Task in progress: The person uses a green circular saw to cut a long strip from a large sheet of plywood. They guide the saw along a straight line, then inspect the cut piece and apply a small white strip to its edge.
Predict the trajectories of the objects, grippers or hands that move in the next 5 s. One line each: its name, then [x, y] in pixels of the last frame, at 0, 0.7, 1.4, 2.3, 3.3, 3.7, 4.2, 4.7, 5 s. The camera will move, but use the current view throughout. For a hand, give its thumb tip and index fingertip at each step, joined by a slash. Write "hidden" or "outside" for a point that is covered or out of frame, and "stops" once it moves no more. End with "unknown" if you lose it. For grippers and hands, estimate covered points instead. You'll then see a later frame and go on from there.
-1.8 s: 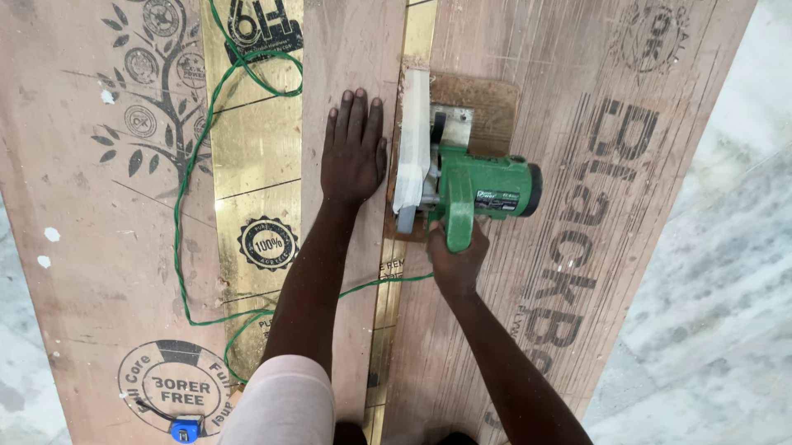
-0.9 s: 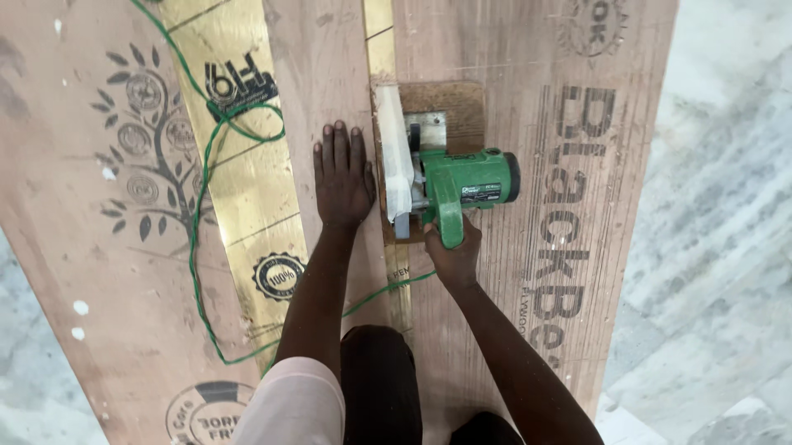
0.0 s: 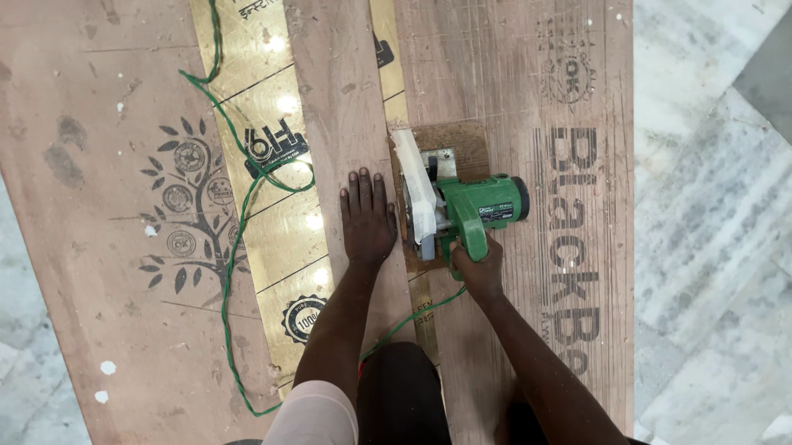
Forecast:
green circular saw: [458, 201] [458, 194] [457, 185] [458, 173] [457, 162] [455, 157] [454, 150] [454, 142] [453, 138]
left hand: [390, 205]/[376, 175] [391, 204]/[377, 174] [391, 204]/[377, 174] [391, 203]/[377, 173] [390, 202]/[376, 173] [383, 182]/[370, 154] [375, 130]/[364, 110] [162, 42]/[110, 46] [316, 80]/[300, 48]
right hand: [453, 246]/[457, 247] [449, 231]/[452, 234] [449, 224]/[452, 225] [447, 210]/[458, 199] [449, 197]/[472, 162] [449, 195]/[470, 157] [448, 187]/[467, 150] [448, 181]/[467, 142] [448, 177]/[467, 138]

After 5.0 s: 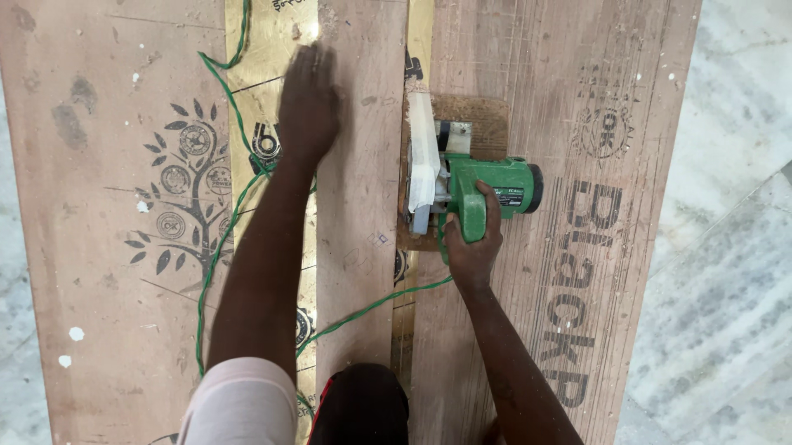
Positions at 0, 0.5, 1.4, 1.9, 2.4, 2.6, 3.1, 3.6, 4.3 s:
green circular saw: [465, 179] [465, 169] [466, 158] [466, 149] [467, 142] [468, 139] [467, 131] [468, 124] [469, 114]
left hand: [336, 88]/[326, 53] [384, 109]/[382, 72] [387, 108]/[382, 70] stops
right hand: [452, 218]/[480, 183] [453, 211]/[479, 173] [454, 198]/[480, 159] [454, 189]/[479, 150] [454, 182]/[480, 142] [454, 179]/[483, 138] [455, 173]/[482, 130] [456, 165]/[482, 121] [456, 154]/[481, 109]

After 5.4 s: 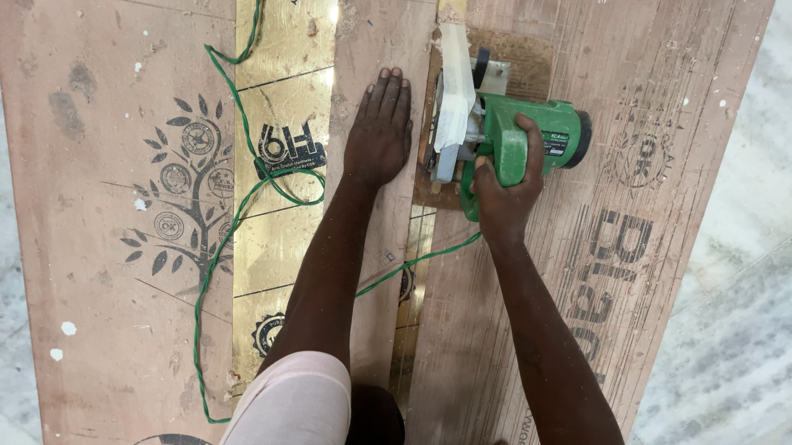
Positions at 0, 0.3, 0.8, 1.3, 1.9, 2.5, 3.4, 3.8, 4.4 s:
green circular saw: [500, 125] [501, 121] [503, 112] [512, 98] [514, 87] [511, 77] [514, 60] [516, 54] [518, 42]
left hand: [409, 120]/[403, 80] [408, 120]/[403, 80] [408, 100]/[407, 64] [414, 26]/outside stops
right hand: [483, 163]/[517, 118] [483, 158]/[518, 112] [484, 150]/[521, 105] [486, 143]/[522, 95] [487, 137]/[522, 87] [487, 128]/[522, 75] [491, 109]/[526, 56] [493, 104]/[529, 48] [494, 95]/[531, 36]

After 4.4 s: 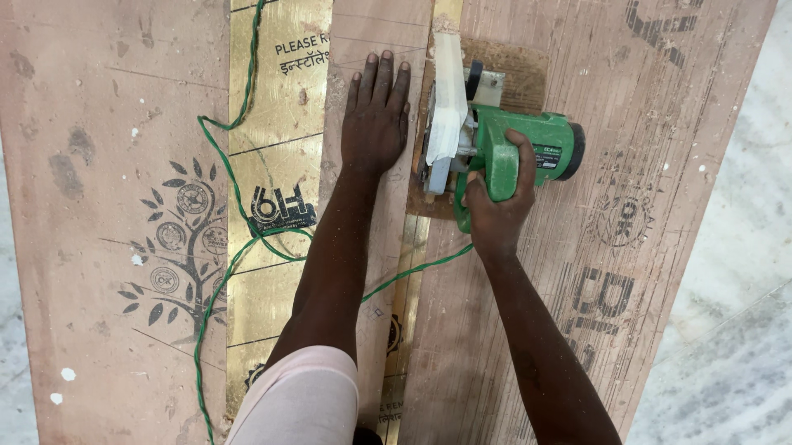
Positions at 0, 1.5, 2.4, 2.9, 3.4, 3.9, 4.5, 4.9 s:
green circular saw: [496, 136] [501, 110] [500, 97] [502, 90] [504, 83] [506, 67] [509, 57] [512, 43]
left hand: [406, 102]/[403, 62] [414, 70]/[406, 23] [415, 64]/[409, 15] [416, 59]/[408, 10] [416, 44]/[410, 12] [417, 39]/outside stops
right hand: [475, 181]/[509, 133] [478, 158]/[511, 110] [481, 148]/[514, 98] [482, 140]/[515, 88] [483, 136]/[518, 82] [477, 121]/[520, 73] [477, 118]/[519, 72] [474, 107]/[520, 64]

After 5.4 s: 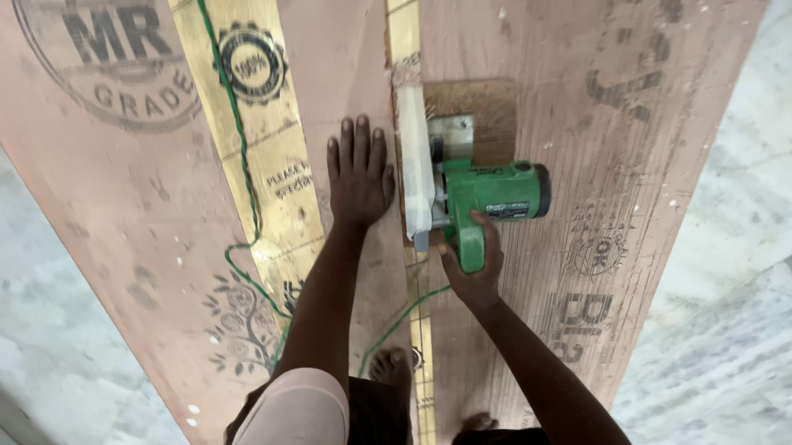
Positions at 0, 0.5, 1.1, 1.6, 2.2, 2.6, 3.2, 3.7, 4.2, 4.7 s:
green circular saw: [467, 185] [462, 190] [467, 196] [467, 194] [465, 187] [466, 181] [465, 172] [465, 163] [465, 150] [466, 135]
left hand: [389, 164]/[376, 128] [388, 171]/[374, 134] [386, 179]/[376, 140] [389, 182]/[370, 117] [383, 179]/[368, 89] [383, 181]/[368, 88] [374, 159]/[370, 77] [366, 155]/[368, 57] [370, 143]/[368, 37] [369, 139]/[367, 30]
right hand: [441, 244]/[472, 214] [448, 245]/[474, 214] [452, 238]/[475, 206] [451, 232]/[475, 200] [449, 227]/[474, 192] [448, 221]/[471, 184] [448, 212]/[469, 174] [448, 205]/[470, 166] [449, 196]/[473, 156] [447, 188]/[474, 143]

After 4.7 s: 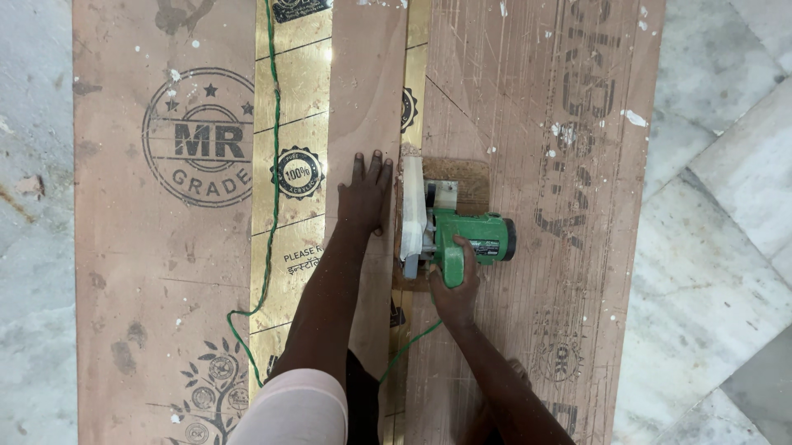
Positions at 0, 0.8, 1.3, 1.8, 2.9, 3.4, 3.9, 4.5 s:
green circular saw: [450, 231] [453, 219] [454, 210] [454, 202] [457, 191] [459, 180] [456, 185] [458, 179]
left hand: [377, 231]/[388, 159] [380, 230]/[392, 157] [379, 231]/[391, 155] [378, 230]/[392, 155] [422, 279]/[410, 279] [475, 212]/[474, 189] [487, 193]/[491, 172] [485, 199]/[489, 174]
right hand: [435, 269]/[456, 236] [437, 257]/[456, 225] [438, 251]/[457, 217] [438, 243]/[458, 208] [437, 230]/[459, 196] [448, 222]/[460, 197] [429, 236]/[442, 213] [463, 232]/[460, 204]

